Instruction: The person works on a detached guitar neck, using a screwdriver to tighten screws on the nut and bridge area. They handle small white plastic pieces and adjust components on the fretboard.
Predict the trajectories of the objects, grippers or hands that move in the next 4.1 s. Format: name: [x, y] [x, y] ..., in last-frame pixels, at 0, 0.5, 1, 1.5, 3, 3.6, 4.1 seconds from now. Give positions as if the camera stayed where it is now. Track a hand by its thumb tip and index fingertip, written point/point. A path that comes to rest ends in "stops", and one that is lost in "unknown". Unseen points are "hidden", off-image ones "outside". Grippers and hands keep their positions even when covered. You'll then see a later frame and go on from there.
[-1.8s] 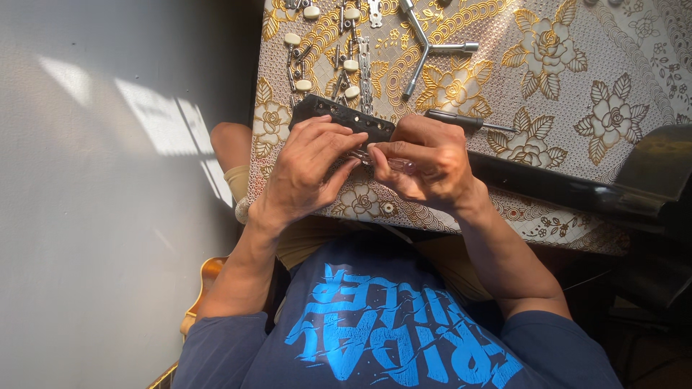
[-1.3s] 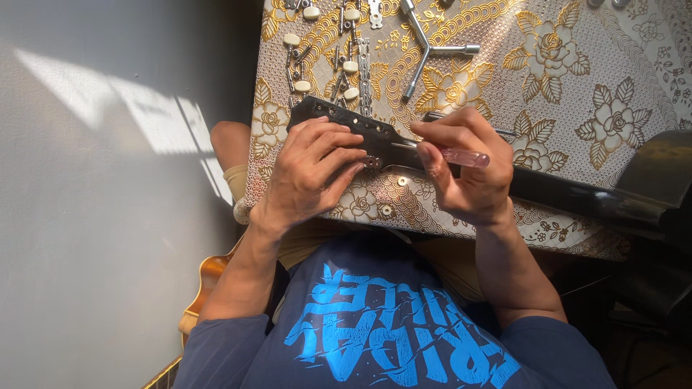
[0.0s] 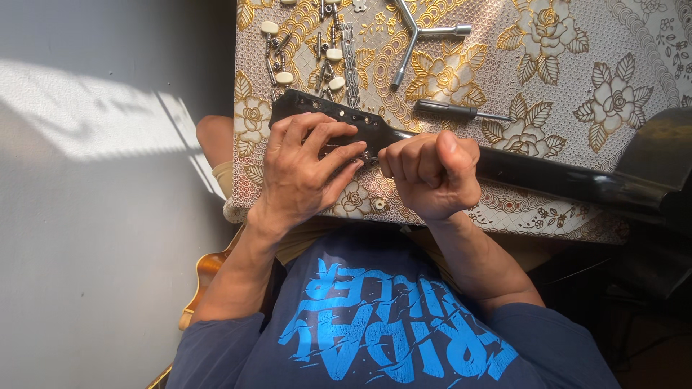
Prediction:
screwdriver with clear and red handle: [381, 161] [371, 158] [375, 160] [404, 158] [382, 164] [385, 167] [395, 163]
black guitar: [521, 171] [519, 169] [518, 169] [527, 174] [524, 170] [524, 171] [541, 176]
right hand: [451, 140]/[440, 187] [413, 151]/[423, 195] [380, 166]/[384, 162] [396, 151]/[411, 156] [414, 167]/[408, 178] [383, 179]/[417, 182] [386, 175]/[429, 169]

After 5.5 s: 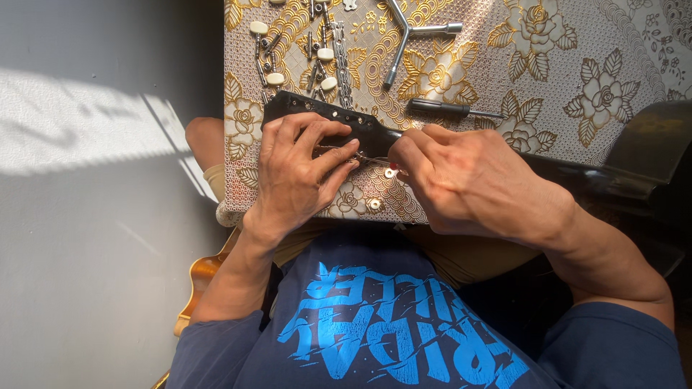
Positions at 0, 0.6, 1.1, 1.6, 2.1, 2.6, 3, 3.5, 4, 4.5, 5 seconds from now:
screwdriver with clear and red handle: [394, 165] [382, 166] [384, 172] [483, 131] [479, 115] [484, 122] [478, 125] [470, 129] [431, 137] [352, 174] [350, 179]
black guitar: [543, 173] [532, 172] [528, 173] [466, 158] [554, 178] [554, 178] [552, 178] [551, 176] [510, 165] stops
left hand: [355, 154]/[356, 145] [355, 156]/[354, 146] [357, 156]/[354, 146] [359, 162]/[356, 140] [234, 123]/[237, 111] [249, 128]/[252, 120] [276, 143]/[255, 112] [276, 142]/[259, 108] [278, 141]/[257, 102] [279, 143]/[257, 104] [286, 143]/[257, 106]
right hand: [403, 163]/[410, 164] [381, 175]/[418, 175] [369, 195]/[412, 180] [485, 131]/[505, 130] [496, 115]/[492, 109] [498, 125]/[507, 121] [491, 126]/[496, 123] [482, 132]/[488, 127] [427, 145]/[438, 119] [326, 155]/[321, 141] [324, 154]/[319, 143]

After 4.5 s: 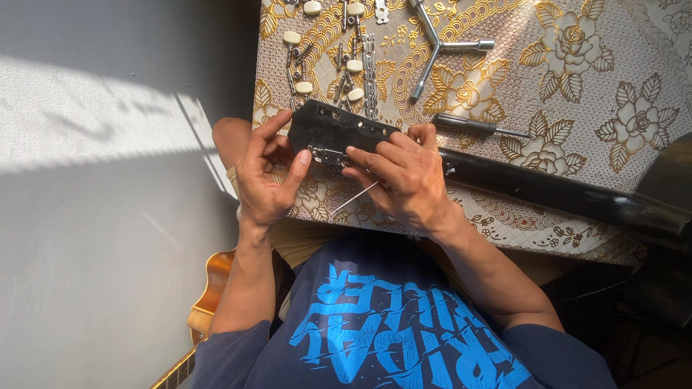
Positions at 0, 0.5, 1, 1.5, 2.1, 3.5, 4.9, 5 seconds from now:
screwdriver with clear and red handle: [373, 186] [371, 190] [374, 181] [383, 159] [332, 170] [311, 173] [317, 174] hidden
black guitar: [530, 186] [530, 187] [530, 187] [546, 195] [522, 190] [566, 204] [319, 117] [319, 118]
left hand: [304, 150]/[286, 112] [311, 150]/[286, 113] [307, 149]/[284, 111] [305, 153]/[285, 107] [307, 153]/[312, 147] [301, 155]/[308, 155] stops
right hand: [349, 165]/[345, 152] [347, 164]/[343, 153] [350, 171]/[354, 154] [392, 170]/[422, 142] [340, 175]/[326, 153] [338, 167]/[335, 171] [337, 171]/[345, 170] [325, 172]/[343, 174]

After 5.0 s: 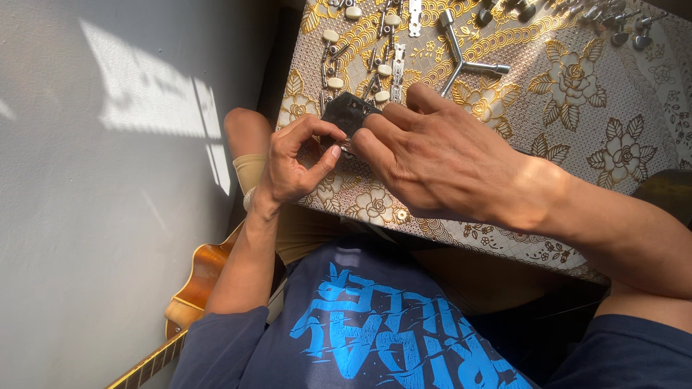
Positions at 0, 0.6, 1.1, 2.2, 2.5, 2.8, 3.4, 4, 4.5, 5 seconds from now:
screwdriver with clear and red handle: hidden hidden hidden hidden hidden hidden hidden [473, 153] [492, 171] [492, 182]
black guitar: [346, 112] [346, 113] [346, 113] [349, 118] [345, 116] [348, 120] [360, 121] [575, 221] [582, 216] [582, 209]
left hand: [337, 147]/[341, 140] [338, 147]/[339, 138] [339, 145]/[337, 138] [337, 145]/[339, 98] [337, 145]/[340, 97] [337, 145]/[343, 122] [336, 145]/[347, 112] [341, 137]/[341, 94] [353, 142]/[322, 81] [394, 152]/[352, 84]
right hand: [371, 148]/[385, 154] [359, 145]/[387, 151] [360, 145]/[385, 156] [354, 158]/[388, 152] [372, 150]/[381, 149] [377, 160]/[378, 150] [381, 161]/[382, 161] [473, 157]/[488, 142] [494, 174]/[508, 158] [499, 186]/[501, 174]

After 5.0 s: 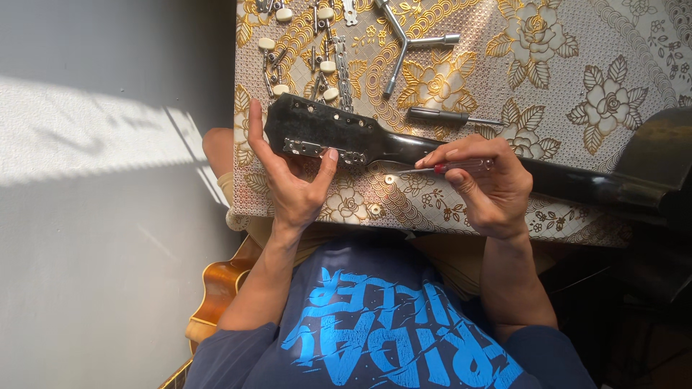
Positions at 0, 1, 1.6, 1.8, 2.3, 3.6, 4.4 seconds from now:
screwdriver with clear and red handle: [440, 168] [377, 157] [370, 158] [368, 159] [358, 155] [359, 172] [347, 162]
black guitar: [541, 179] [499, 171] [496, 170] [497, 170] [501, 172] [537, 180] [526, 176]
left hand: [339, 153]/[281, 93] [331, 153]/[268, 103] [331, 155]/[264, 106] stops
right hand: [447, 170]/[448, 157] [371, 163]/[377, 147] [364, 161]/[370, 147] [361, 160]/[369, 148] [369, 170]/[354, 130] [347, 171]/[401, 182] [350, 161]/[374, 171]

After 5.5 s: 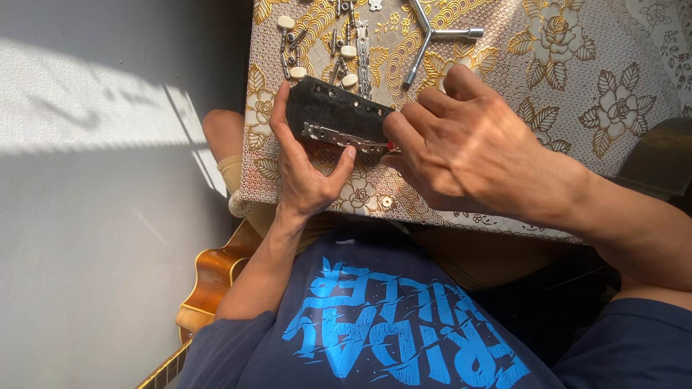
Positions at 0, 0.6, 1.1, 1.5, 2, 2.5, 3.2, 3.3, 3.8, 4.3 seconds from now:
screwdriver with clear and red handle: [390, 147] [372, 146] [372, 145] [364, 152] [374, 149] [382, 143] [379, 148] [381, 150] [373, 150] [375, 148]
black guitar: [600, 182] [341, 113] [561, 172] [341, 115] [342, 113] stops
right hand: [373, 152]/[416, 143] [391, 138]/[409, 155] [380, 147]/[397, 153] [384, 152]/[385, 157] [386, 156]/[403, 165] [403, 139]/[415, 156] [395, 141]/[414, 159] [391, 149]/[414, 156] [387, 149]/[403, 156] [403, 146]/[405, 161]

